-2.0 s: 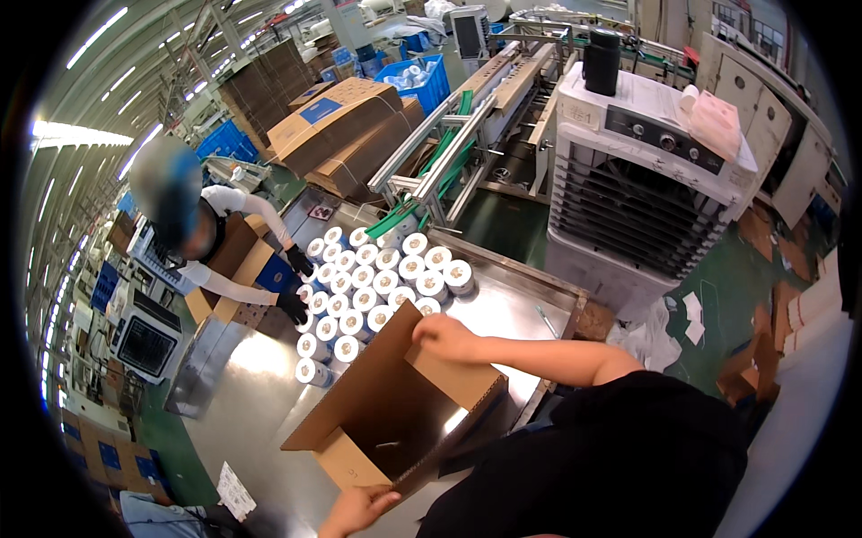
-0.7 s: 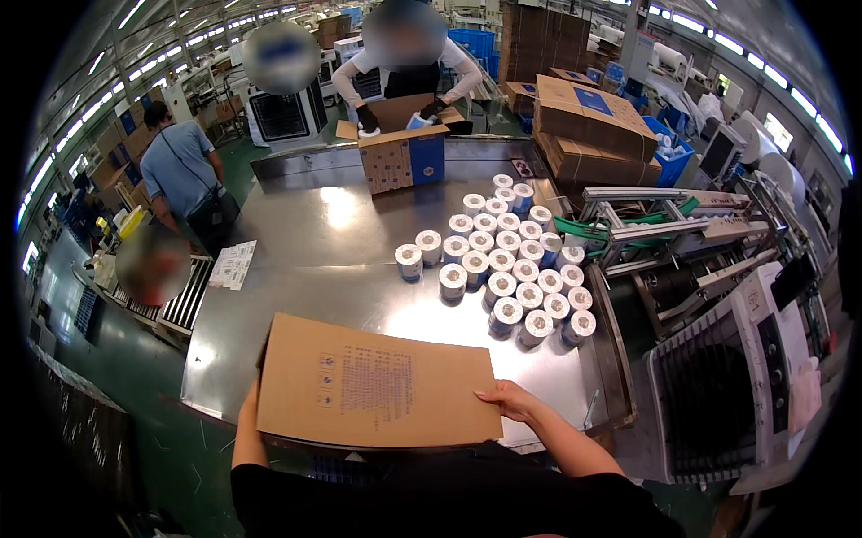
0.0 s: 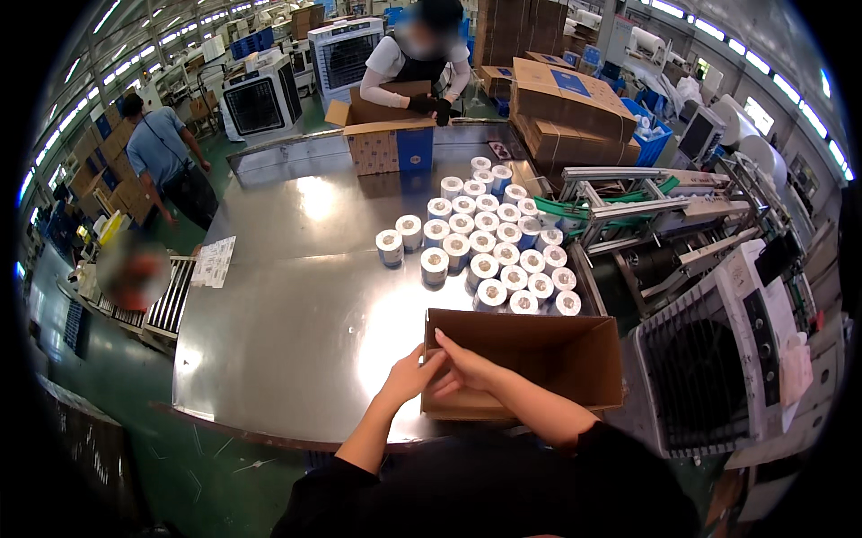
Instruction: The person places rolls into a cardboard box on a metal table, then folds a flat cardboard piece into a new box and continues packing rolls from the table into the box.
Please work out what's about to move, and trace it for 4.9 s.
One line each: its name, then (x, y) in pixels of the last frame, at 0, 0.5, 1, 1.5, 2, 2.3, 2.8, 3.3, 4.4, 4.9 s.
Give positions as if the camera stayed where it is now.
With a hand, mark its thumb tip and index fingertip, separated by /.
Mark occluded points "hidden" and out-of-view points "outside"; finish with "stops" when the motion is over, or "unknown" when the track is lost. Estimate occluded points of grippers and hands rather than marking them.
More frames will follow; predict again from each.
brown cardboard box with blue print: (523, 363) (483, 363) (478, 360) (461, 370) (460, 399) (463, 386) (460, 389) (448, 396) (443, 427) (443, 427)
pair of blue-and-white wrapped rolls: hidden hidden hidden hidden hidden hidden hidden hidden (467, 306) (407, 293)
pair of blue-and-white wrapped rolls: hidden hidden hidden hidden hidden hidden hidden hidden (521, 328) (574, 290)
left hand: (430, 353)/(423, 348) (376, 336)/(378, 338) (396, 371)/(386, 362) (384, 375)/(383, 362) (374, 421)/(356, 405) (377, 421)/(369, 424) (375, 327)/(377, 329) (392, 325)/(380, 308) (478, 303)/(460, 302) (415, 282)/(418, 277)
right hand: (433, 337)/(425, 353) (587, 368)/(591, 352) (565, 364)/(585, 363) (551, 395)/(545, 366) (552, 401)/(549, 388) (551, 392)/(546, 381) (539, 352)/(551, 326) (514, 311)/(518, 311) (512, 328)/(536, 318) (577, 294)/(590, 283)

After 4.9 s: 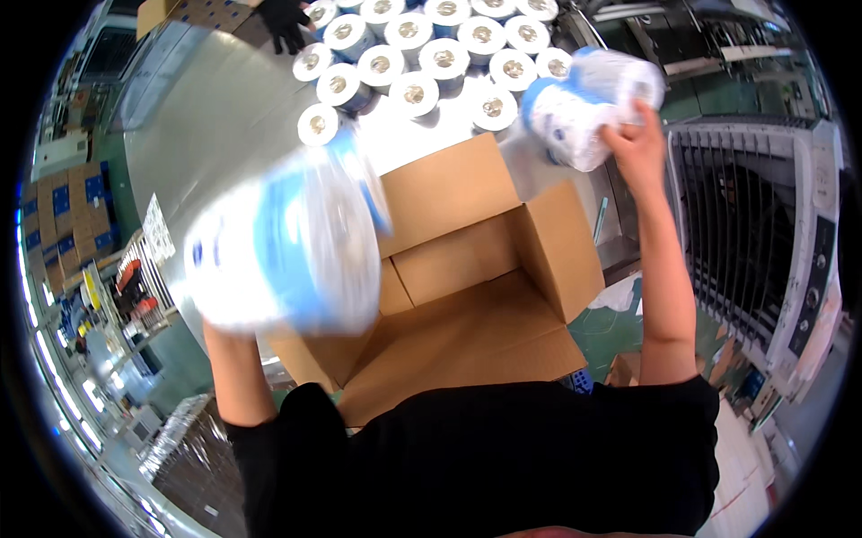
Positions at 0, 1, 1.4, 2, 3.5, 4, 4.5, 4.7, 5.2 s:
pair of blue-and-white wrapped rolls: (296, 235) (349, 298) (349, 298) (349, 298) (349, 298) (349, 298) (349, 298) hidden hidden
pair of blue-and-white wrapped rolls: (593, 108) (378, 294) (386, 278) (386, 278) (386, 278) (386, 278) (386, 278) hidden hidden
pair of blue-and-white wrapped rolls: (330, 105) (307, 125) (332, 111) (258, 279) (425, 264) stops
pair of blue-and-white wrapped rolls: (581, 133) (581, 133) (581, 133) (571, 151) (478, 248) (463, 255) stops
pair of blue-and-white wrapped rolls: hidden hidden hidden (389, 88) (379, 94) (380, 99) (284, 127) (323, 328) (328, 317)
pair of blue-and-white wrapped rolls: hidden hidden hidden hidden (534, 104) (537, 108) (571, 107) (603, 75) (374, 297)
left hand: (292, 233)/(298, 207) (292, 150)/(301, 128) (334, 119)/(340, 110) (276, 280)/(281, 256) (386, 117)/(382, 88) (391, 111)/(387, 90) (230, 149)/(235, 129) (252, 315)/(263, 297) (338, 330)/(336, 316)
right hand: (600, 130)/(622, 106) (388, 325)/(378, 305) (592, 175)/(609, 144) (565, 168)/(578, 136) (469, 266)/(469, 254) (526, 124)/(566, 104) (577, 118)/(600, 103) (612, 141)/(652, 92) (395, 308)/(371, 276)

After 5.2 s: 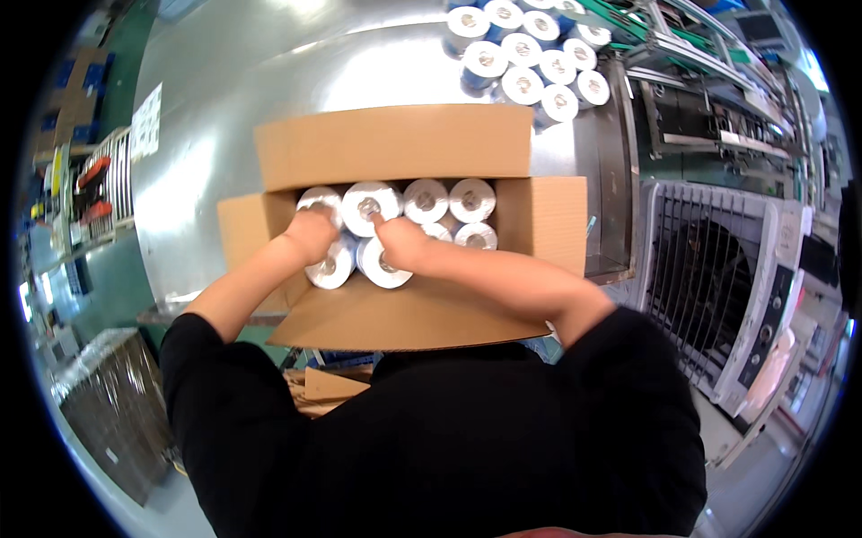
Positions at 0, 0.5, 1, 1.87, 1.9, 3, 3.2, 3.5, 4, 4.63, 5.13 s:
pair of blue-and-white wrapped rolls: (377, 235) (361, 243) (383, 214) (383, 214) (383, 214) (383, 214) (383, 214) (383, 214) (383, 214) hidden hidden
pair of blue-and-white wrapped rolls: (501, 75) (501, 75) (521, 114) (454, 238) (446, 240) (426, 226) stops
pair of blue-and-white wrapped rolls: hidden (547, 99) (559, 96) (592, 104) (603, 96) (481, 224) stops
pair of blue-and-white wrapped rolls: hidden hidden (453, 50) (453, 50) (453, 50) (453, 50) (450, 55) (441, 63) (290, 105) (296, 238) (302, 238)
pair of blue-and-white wrapped rolls: hidden hidden hidden hidden hidden (581, 94) (581, 94) (574, 102) (615, 124) (356, 241) (359, 236)
left hand: (326, 259)/(327, 244) (492, 103)/(507, 91) (502, 138)/(510, 127) (425, 247)/(432, 226) (429, 253)/(434, 229) (449, 69)/(453, 45) (467, 69)/(468, 44) (465, 69)/(455, 51) (262, 92)/(276, 88) (297, 255)/(310, 238) (463, 89)/(485, 69)
right hand: (396, 253)/(381, 215) (368, 260)/(354, 225) (563, 115)/(563, 87) (598, 130)/(616, 106) (612, 129)/(634, 102) (549, 125)/(564, 120) (567, 102)/(596, 118) (561, 94)/(580, 112) (617, 142)/(635, 136) (365, 264)/(355, 225) (542, 87)/(566, 77)

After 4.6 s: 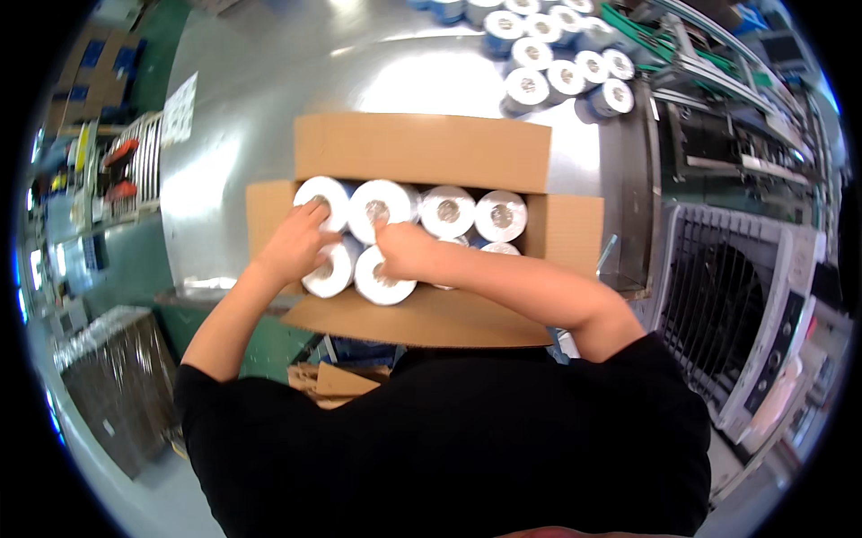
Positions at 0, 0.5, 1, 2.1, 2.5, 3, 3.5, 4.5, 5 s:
brown cardboard box with blue print: (420, 235) (420, 235) (420, 235) (420, 235) (420, 235) (412, 211) (416, 178) (233, 158) (183, 137)
pair of blue-and-white wrapped rolls: (528, 74) (528, 74) (524, 75) (489, 245) (481, 268) (455, 302) (455, 302) hidden hidden
pair of blue-and-white wrapped rolls: (578, 74) (578, 74) (555, 86) (595, 120) (505, 236) (498, 236) hidden hidden hidden
left hand: (324, 253)/(338, 238) (490, 102)/(512, 83) (505, 97)/(524, 83) (417, 243)/(424, 216) (434, 248)/(446, 225) (279, 252)/(259, 225) (384, 163)/(365, 134) (274, 174)/(239, 144) (383, 376)/(357, 371)
right hand: (390, 266)/(382, 229) (566, 102)/(589, 93) (541, 91)/(570, 83) (595, 177)/(619, 117) (500, 252)/(500, 222) (548, 200)/(559, 210) (497, 229)/(540, 192) (457, 275)/(456, 269) (485, 320)/(486, 311)

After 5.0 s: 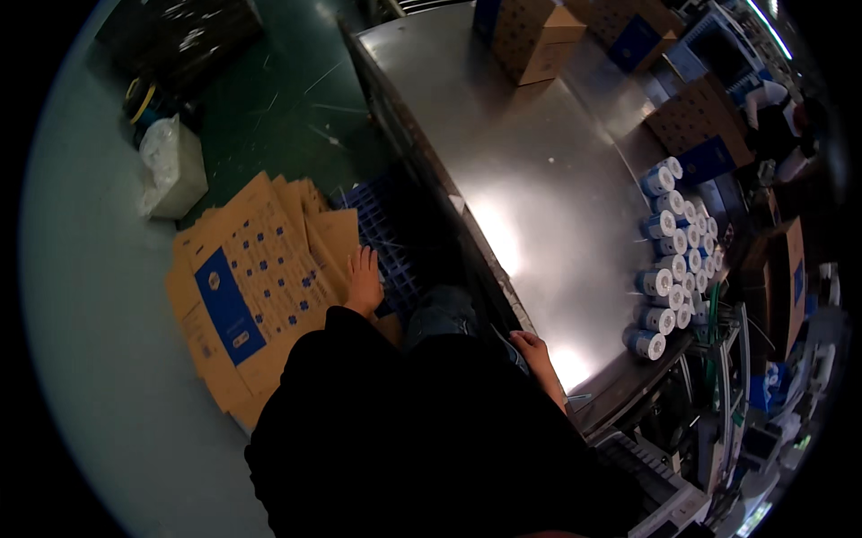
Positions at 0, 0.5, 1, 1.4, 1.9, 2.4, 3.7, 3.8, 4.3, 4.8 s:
brown cardboard box with blue print: (249, 289) (253, 308) (216, 294) (425, 167) (601, 276) (640, 242) (597, 225) (612, 242) (603, 252) (556, 181)
left hand: (379, 278)/(374, 249) (353, 348)/(342, 315) (271, 264)/(261, 247) (503, 237)/(519, 228) (604, 271)/(635, 234) (609, 154)/(620, 141) (566, 206)/(548, 182) (571, 227)/(562, 210) (578, 183)/(591, 165) (501, 69)/(509, 93)
right hand: (512, 333)/(510, 331) (474, 365)/(474, 366) (486, 374)/(489, 372) (519, 356)/(549, 340) (606, 378)/(615, 376) (629, 328)/(677, 328) (662, 314)/(661, 321) (639, 305)/(644, 313) (641, 299)/(643, 286) (616, 278)/(609, 260)

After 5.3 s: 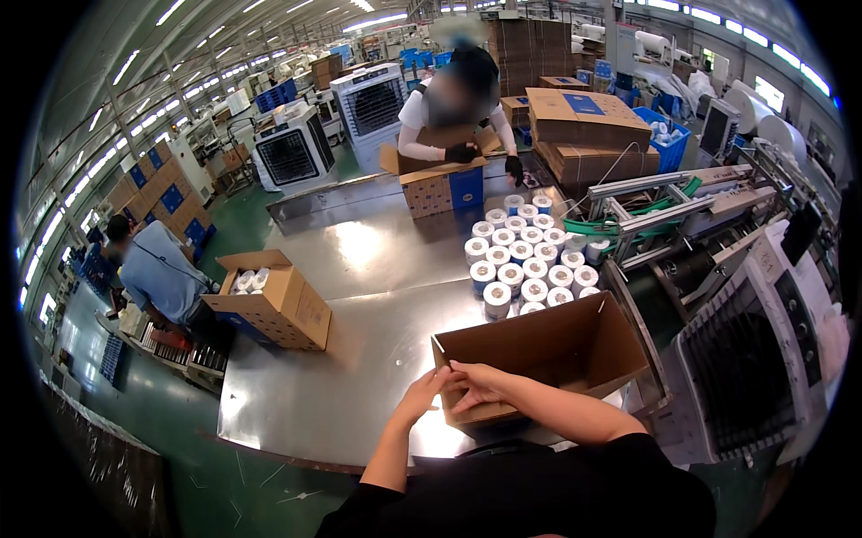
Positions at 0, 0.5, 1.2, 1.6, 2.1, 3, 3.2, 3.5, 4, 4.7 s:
brown cardboard box with blue print: (539, 363) (520, 375) (499, 400) (502, 399) (497, 411) stops
pair of blue-and-white wrapped rolls: hidden hidden hidden (539, 301) (529, 315) (489, 385) (444, 407) (437, 417) (447, 396) (463, 360)
pair of blue-and-white wrapped rolls: hidden hidden hidden (589, 304) (589, 304) (607, 266) (524, 383) (469, 420) (467, 408) (467, 408)
pair of blue-and-white wrapped rolls: hidden hidden hidden hidden hidden (477, 290) (477, 290) (477, 290) (475, 292) (423, 299)
pair of blue-and-white wrapped rolls: hidden hidden hidden hidden hidden (557, 299) (557, 299) (557, 299) (557, 299) (568, 317)
left hand: (444, 372)/(448, 375) (409, 390)/(410, 389) (448, 352)/(428, 318) (511, 332)/(484, 345) (523, 329)/(528, 318) (451, 375)/(450, 371) (448, 423)/(445, 415) (450, 424)/(447, 422) (478, 306)/(474, 292) (409, 294)/(412, 288)
right hand: (451, 367)/(447, 376) (614, 366)/(615, 356) (581, 401)/(582, 376) (583, 409)/(584, 384) (588, 348)/(601, 333) (620, 298)/(629, 268) (555, 401)/(538, 377) (476, 429)/(471, 407) (546, 308)/(553, 300) (563, 322)/(578, 313)

